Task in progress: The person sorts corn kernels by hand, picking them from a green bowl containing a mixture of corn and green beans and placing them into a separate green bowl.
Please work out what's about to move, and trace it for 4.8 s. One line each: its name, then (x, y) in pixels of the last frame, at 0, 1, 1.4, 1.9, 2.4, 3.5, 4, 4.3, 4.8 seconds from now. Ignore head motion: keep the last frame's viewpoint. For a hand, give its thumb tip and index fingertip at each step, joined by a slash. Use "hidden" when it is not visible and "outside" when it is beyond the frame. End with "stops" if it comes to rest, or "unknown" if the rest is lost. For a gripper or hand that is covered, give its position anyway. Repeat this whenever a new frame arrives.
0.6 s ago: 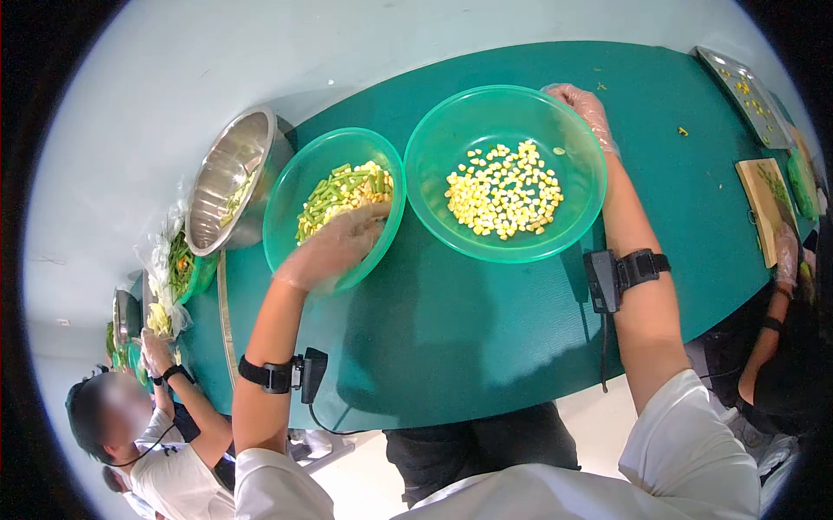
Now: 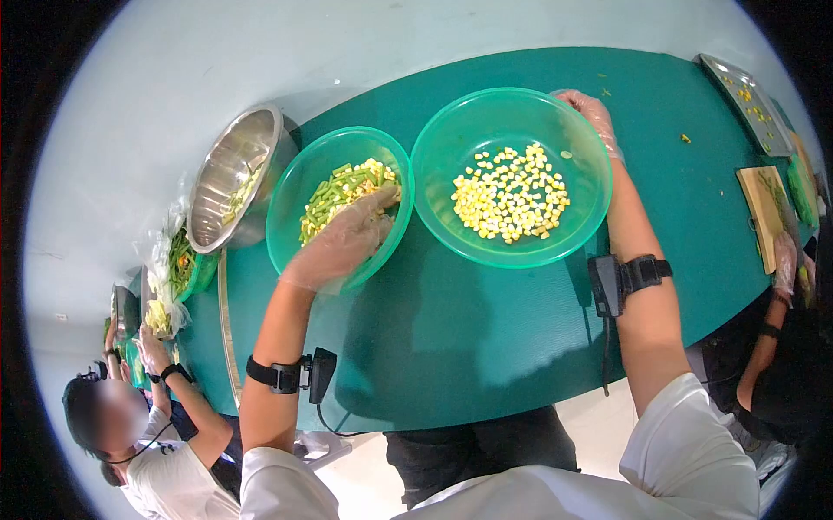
left hand: (389, 220)/(394, 197) (362, 155)/(352, 156) (363, 193)/(357, 182) (369, 215)/(361, 206) (365, 198)/(359, 195) (378, 215)/(378, 199) (386, 213)/(380, 203) (390, 213)/(383, 202) (395, 205)/(388, 204)

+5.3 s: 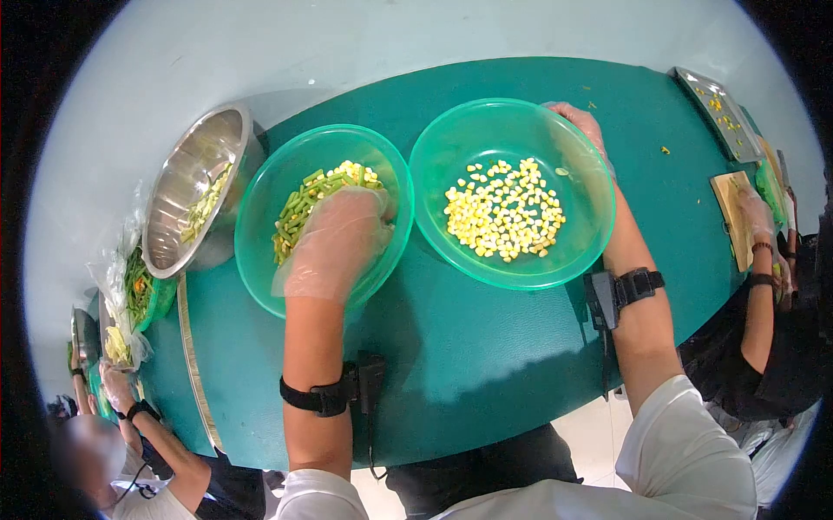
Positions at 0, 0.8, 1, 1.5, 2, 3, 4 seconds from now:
pinch of yellow corn kernels: hidden (388, 187) (434, 183) hidden hidden hidden hidden
left hand: (380, 221)/(373, 216) (392, 196)/(386, 188) (416, 181)/(415, 170) (355, 226)/(352, 214) (352, 231)/(347, 217) (367, 234)/(368, 217) (371, 222)/(366, 208)

